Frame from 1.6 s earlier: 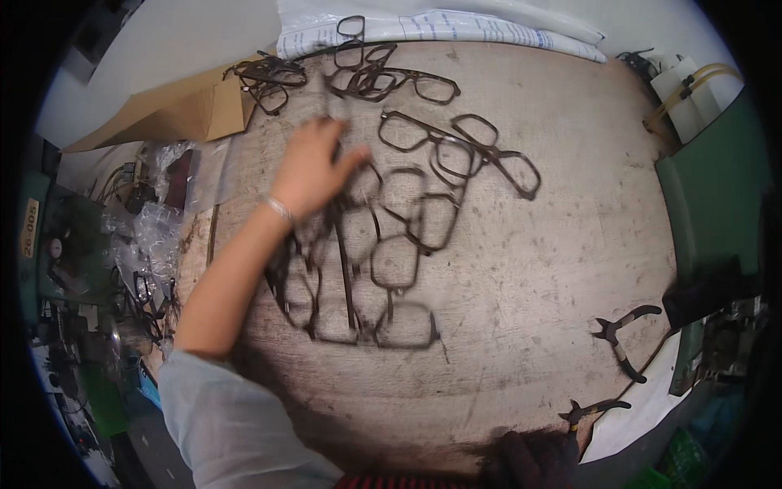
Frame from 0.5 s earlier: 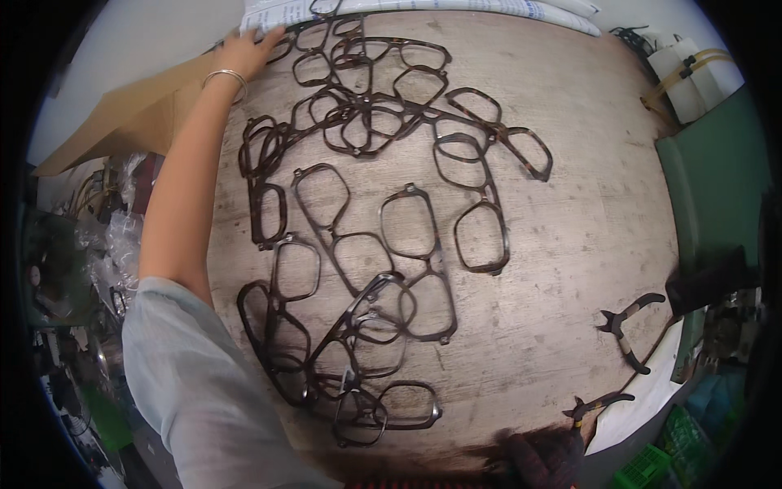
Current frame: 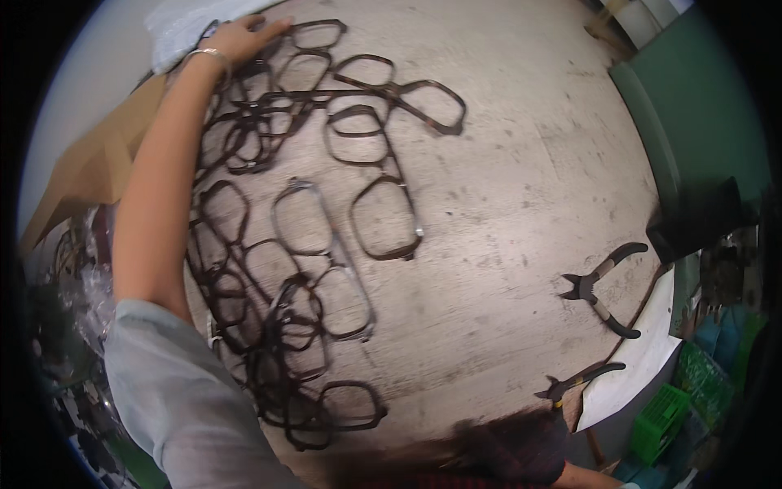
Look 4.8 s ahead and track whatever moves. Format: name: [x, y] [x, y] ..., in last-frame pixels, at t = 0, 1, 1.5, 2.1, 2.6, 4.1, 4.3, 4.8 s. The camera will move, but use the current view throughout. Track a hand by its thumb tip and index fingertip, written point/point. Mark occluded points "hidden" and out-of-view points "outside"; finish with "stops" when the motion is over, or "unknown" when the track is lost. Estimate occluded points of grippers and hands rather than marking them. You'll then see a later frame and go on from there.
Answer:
green-handled cutting pliers: hidden [451, 432] [576, 431] [454, 474] [446, 468] [428, 481] [409, 469] outside
pile of dark eyeglass frames: [299, 208] [298, 433] stops
dark eyeglass frame: hidden [303, 244] outside [419, 465] [431, 470] outside outside [299, 457]
dark eyeglass frame: hidden hidden [294, 448] [294, 448] [294, 448] outside [393, 488] hidden
dark eyeglass frame: hidden hidden hidden hidden hidden [302, 464] [302, 464] [293, 424]
left hand: [273, 27]/[253, 25] [310, 276]/[286, 239] outside [408, 457]/[423, 462] [425, 469]/[436, 470] outside [390, 486]/[395, 488] [283, 442]/[268, 425]
right hand: [474, 448]/[463, 423] [454, 435]/[461, 413] [583, 438]/[555, 417] [468, 469]/[439, 472] [463, 470]/[438, 460] [448, 480]/[416, 477] [434, 468]/[397, 466] outside

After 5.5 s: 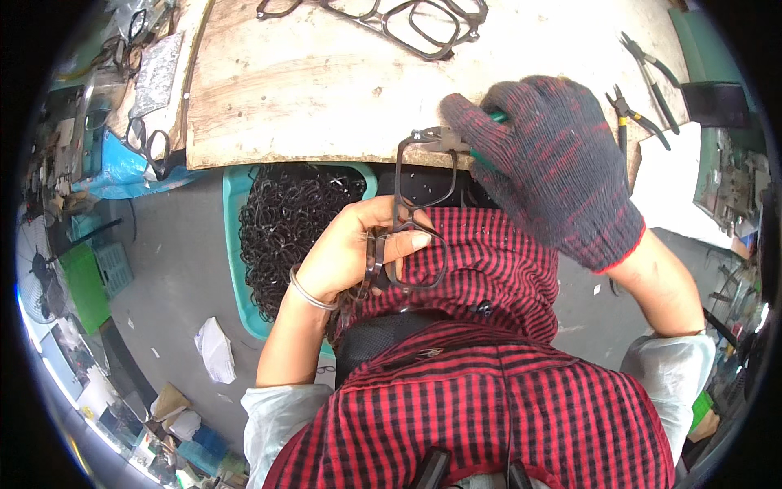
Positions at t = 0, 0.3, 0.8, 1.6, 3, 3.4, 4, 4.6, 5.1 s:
green-handled cutting pliers: [470, 143] [467, 133] [461, 138] [566, 232] [465, 147] [538, 220] [493, 181] [451, 152] [548, 208]
dark eyeglass frame: [370, 269] [364, 271] [362, 277] [349, 65] [366, 255] [302, 159] [367, 264] [362, 262] [309, 200]
dark eyeglass frame: hidden hidden hidden [390, 10] [426, 221] hidden hidden hidden hidden
dark eyeglass frame: hidden hidden hidden hidden [333, 108] [338, 101] [425, 222] [424, 227] hidden
left hand: [428, 242]/[428, 228] [424, 237]/[431, 229] [429, 218]/[438, 222] [363, 15]/[359, 16] [431, 205]/[433, 226] [284, 143]/[327, 97] [427, 201]/[430, 227] [428, 206]/[429, 239] [412, 138]/[423, 124]
right hand: [490, 158]/[461, 105] [489, 143]/[444, 99] [484, 146]/[452, 102] [548, 252]/[559, 186] [496, 163]/[459, 118] [536, 243]/[523, 172] [511, 189]/[487, 128] [484, 155]/[439, 115] [528, 229]/[527, 155]

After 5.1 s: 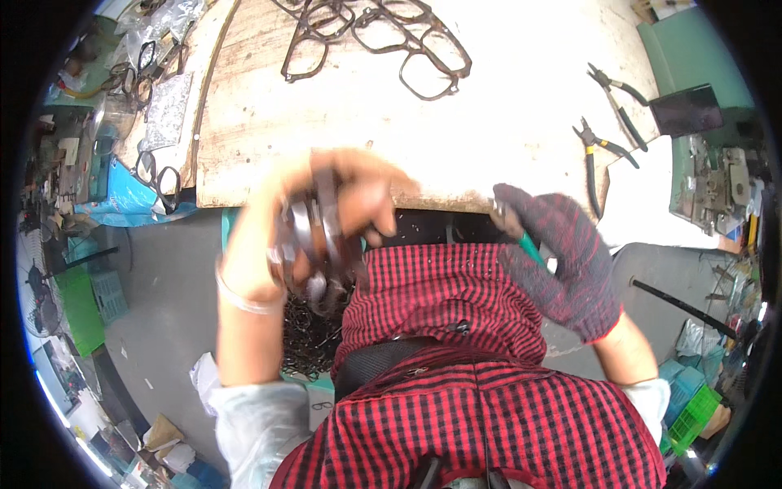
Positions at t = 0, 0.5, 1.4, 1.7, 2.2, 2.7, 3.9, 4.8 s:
green-handled cutting pliers: [520, 237] [522, 276] [440, 172] [433, 194] [528, 251] [500, 269] [541, 281] [458, 186]
dark eyeglass frame: [315, 238] [371, 84] [379, 299] [377, 302] [257, 304] [291, 337] hidden hidden
dark eyeglass frame: [409, 46] [483, 34] [405, 259] [403, 262] hidden hidden hidden hidden
dark eyeglass frame: hidden hidden [428, 76] [428, 76] [428, 76] [428, 76] [434, 31] [416, 260]
left hand: [400, 187]/[408, 172] [432, 50]/[422, 25] [389, 263]/[388, 253] [388, 262]/[386, 254] [249, 304]/[250, 297] [295, 334]/[288, 329] [401, 15]/[394, 8] [408, 239]/[419, 258]
right hand: [504, 257]/[500, 192] [535, 305]/[498, 249] [459, 184]/[413, 148] [469, 201]/[438, 160] [514, 286]/[502, 225] [494, 296]/[486, 249] [529, 316]/[521, 264] [486, 191]/[444, 155]

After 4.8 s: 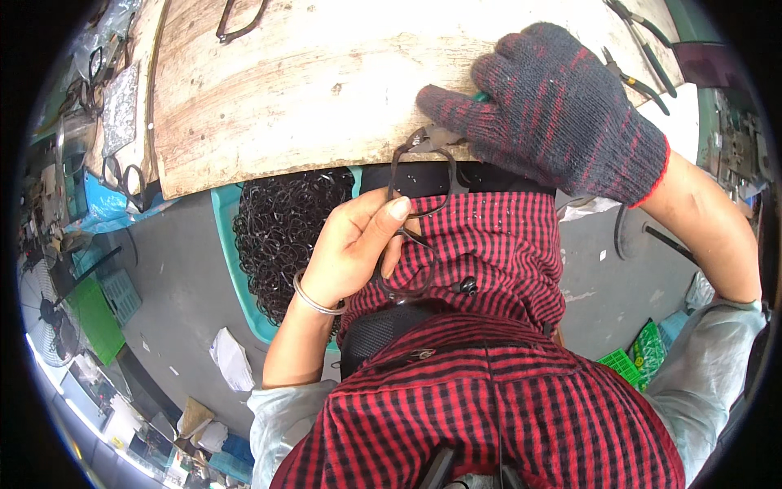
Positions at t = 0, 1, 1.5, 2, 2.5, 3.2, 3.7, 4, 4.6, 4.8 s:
green-handled cutting pliers: [455, 130] [550, 224] [447, 153] [425, 172] [539, 255] [431, 151] [424, 161] [595, 170] [524, 221] [519, 219]
dark eyeglass frame: [413, 220] [231, 60] [388, 249] [400, 247] [276, 36] [371, 258] [375, 259] [373, 265] outside [285, 61]
dark eyeglass frame: [244, 12] outside [414, 223] [414, 236] hidden hidden hidden hidden hidden hidden
dark eyeglass frame: hidden outside outside outside outside [411, 228] [419, 238] hidden hidden hidden
left hand: [399, 198]/[416, 217] outside/[231, 1] [402, 213]/[408, 225] [418, 222]/[421, 228] [260, 29]/[260, 5] [425, 212]/[425, 238] [427, 217]/[433, 239] [419, 259]/[426, 264] outside outside
right hand: [491, 134]/[432, 92] [540, 244]/[537, 172] [486, 168]/[434, 115] [476, 191]/[433, 131] [542, 290]/[507, 228] [476, 151]/[421, 115] [474, 176]/[429, 120] [591, 203]/[561, 119] [508, 257]/[495, 188] [518, 249]/[481, 195]

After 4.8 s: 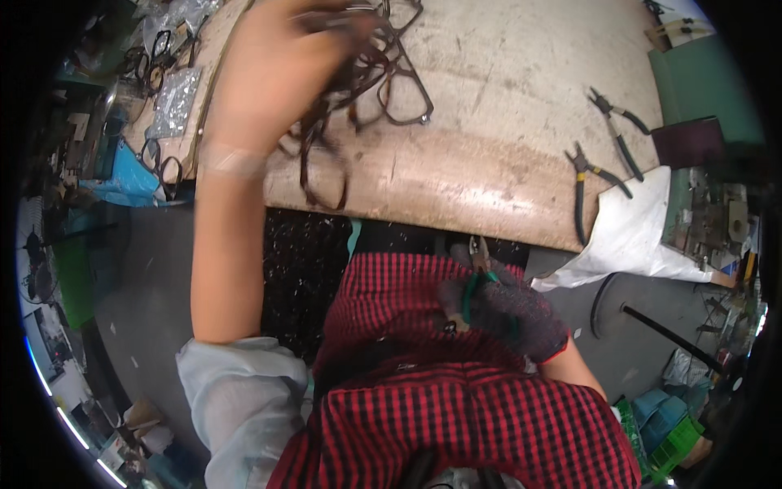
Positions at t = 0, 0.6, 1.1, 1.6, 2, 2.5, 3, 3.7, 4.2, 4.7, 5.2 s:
green-handled cutting pliers: [483, 279] [429, 199] [432, 216] [490, 289] [463, 238] [418, 196] [494, 273] [493, 288] [468, 304] [470, 297] [520, 297]
dark eyeglass frame: [328, 128] [372, 296] [379, 325] [341, 101] [344, 312] [342, 311] [324, 203] [201, 245] [266, 280] hidden hidden
dark eyeglass frame: [373, 37] [384, 260] [389, 272] hidden hidden hidden hidden hidden hidden hidden hidden
dark eyeglass frame: [393, 73] [393, 73] [393, 73] [410, 66] [385, 265] [388, 262] hidden hidden hidden hidden hidden
dark eyeglass frame: hidden hidden hidden hidden hidden hidden hidden [400, 114] [400, 114] [400, 121] [403, 275]
left hand: [340, 34]/[349, 32] [364, 267]/[364, 268] [388, 281]/[393, 263] [382, 43]/[402, 33] [386, 244]/[384, 257] [391, 250]/[384, 263] [397, 116]/[384, 89] [251, 163]/[257, 154] [255, 281]/[248, 275] [387, 136]/[343, 144] [400, 269]/[406, 262]
right hand: [478, 302]/[455, 258] [459, 216]/[430, 170] [452, 237]/[438, 185] [490, 299]/[490, 247] [472, 247]/[459, 191] [446, 207]/[411, 166] [472, 290]/[474, 230] [478, 310]/[482, 253] [459, 324]/[456, 277] [475, 295]/[447, 277] [500, 318]/[503, 257]

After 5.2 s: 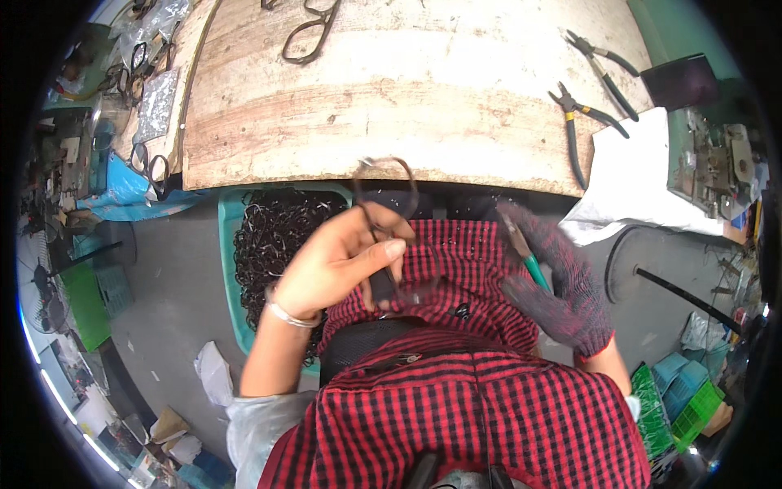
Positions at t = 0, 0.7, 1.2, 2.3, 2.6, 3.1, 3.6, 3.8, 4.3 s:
green-handled cutting pliers: [525, 252] [429, 171] [535, 180] [470, 182] [460, 165] [500, 164] [487, 169] [484, 156] [536, 215]
dark eyeglass frame: [391, 232] [401, 241] [414, 235] [374, 263] [378, 260] [266, 40] outside [330, 28] [289, 55]
dark eyeglass frame: [315, 20] [315, 20] [315, 20] [421, 235] [422, 235] hidden hidden hidden hidden
left hand: [391, 229]/[398, 224] [396, 214]/[409, 242] [409, 210]/[417, 239] [414, 207]/[422, 242] [413, 212]/[417, 245] [300, 4]/[298, 4] outside outside [265, 18]/outside
right hand: [506, 277]/[503, 209] [464, 184]/[427, 144] [520, 223]/[489, 169] [491, 196]/[460, 142] [488, 180]/[451, 136] [488, 166]/[503, 108] [477, 173]/[490, 118] [479, 160]/[494, 109] [517, 228]/[527, 169]

